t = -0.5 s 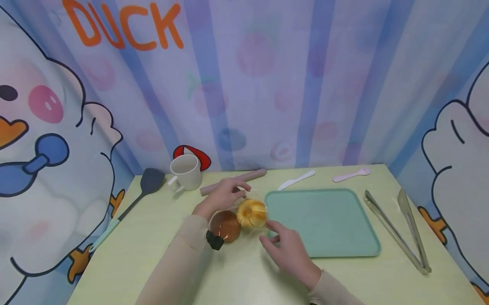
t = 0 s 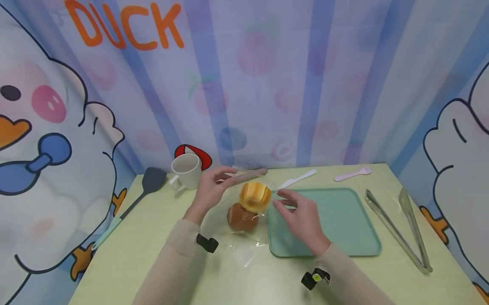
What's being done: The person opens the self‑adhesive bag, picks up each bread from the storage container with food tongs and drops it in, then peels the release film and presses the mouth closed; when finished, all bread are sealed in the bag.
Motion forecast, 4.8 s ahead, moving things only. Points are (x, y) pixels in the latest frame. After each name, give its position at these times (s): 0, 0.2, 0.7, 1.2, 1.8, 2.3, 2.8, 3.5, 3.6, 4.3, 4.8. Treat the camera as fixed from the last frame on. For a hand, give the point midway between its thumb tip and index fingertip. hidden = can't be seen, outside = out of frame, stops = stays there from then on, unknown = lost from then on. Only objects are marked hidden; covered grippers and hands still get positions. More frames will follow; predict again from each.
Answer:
left hand: (237, 174) (234, 173) (224, 175) (223, 175) (217, 172) (221, 176) (219, 178) (215, 174) (219, 175) (260, 176) (258, 175)
right hand: (272, 193) (274, 187) (274, 179) (272, 175) (272, 170) (269, 173) (271, 169) (263, 178) (263, 178) (257, 177) (256, 177)

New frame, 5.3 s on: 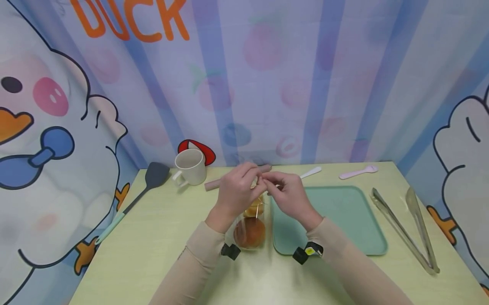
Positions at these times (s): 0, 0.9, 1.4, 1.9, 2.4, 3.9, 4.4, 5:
clear self-adhesive plastic bag with two bread rolls: (251, 218) (252, 219) (251, 216) (252, 213) (255, 213) (262, 216) stops
left hand: (260, 173) (256, 173) (246, 170) (233, 163) (238, 173) (202, 173) (191, 173) (177, 170)
right hand: (259, 176) (259, 176) (261, 175) (271, 170) (273, 169) (280, 167) stops

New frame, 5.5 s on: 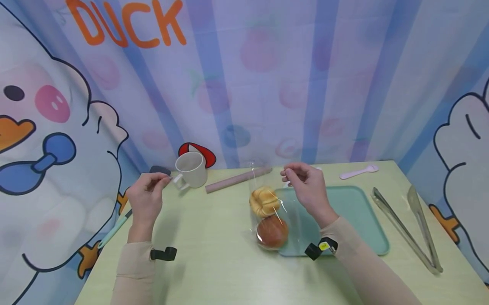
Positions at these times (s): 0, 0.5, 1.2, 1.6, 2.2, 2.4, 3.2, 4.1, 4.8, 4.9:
clear self-adhesive plastic bag with two bread rolls: (268, 213) (268, 213) (268, 212) (268, 213) (266, 213) (267, 213) (266, 213) (259, 213) stops
left hand: (173, 175) (169, 179) (180, 184) (186, 187) (220, 187) (225, 186) (238, 181) (230, 179) (222, 185) (223, 184)
right hand: (281, 168) (280, 168) (279, 169) (278, 169) (274, 170) (274, 171) (271, 173) (277, 167) (273, 170) (274, 170)

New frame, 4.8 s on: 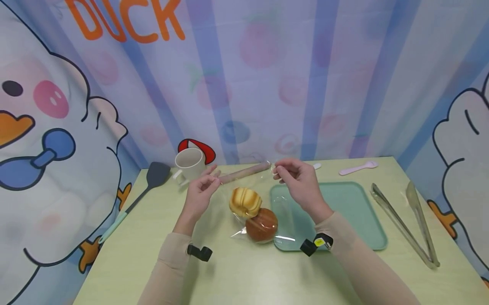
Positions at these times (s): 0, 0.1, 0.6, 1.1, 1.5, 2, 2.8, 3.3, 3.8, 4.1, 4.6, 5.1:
clear self-adhesive plastic bag with two bread rolls: (254, 210) (255, 210) (252, 210) (250, 214) (249, 215) (250, 215) (247, 212) (244, 210) (243, 211) (243, 208) (242, 207) (243, 203)
left hand: (221, 181) (222, 180) (222, 177) (224, 178) (219, 180) (221, 179) (218, 178) (214, 178) (211, 184) (213, 183) (217, 181) (220, 182)
right hand: (273, 166) (273, 166) (272, 167) (267, 173) (270, 173) (269, 174) (272, 173) (275, 174) stops

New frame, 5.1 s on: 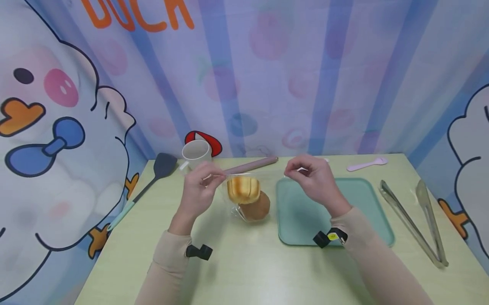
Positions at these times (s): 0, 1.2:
clear self-adhesive plastic bag with two bread rolls: (249, 197) (246, 218)

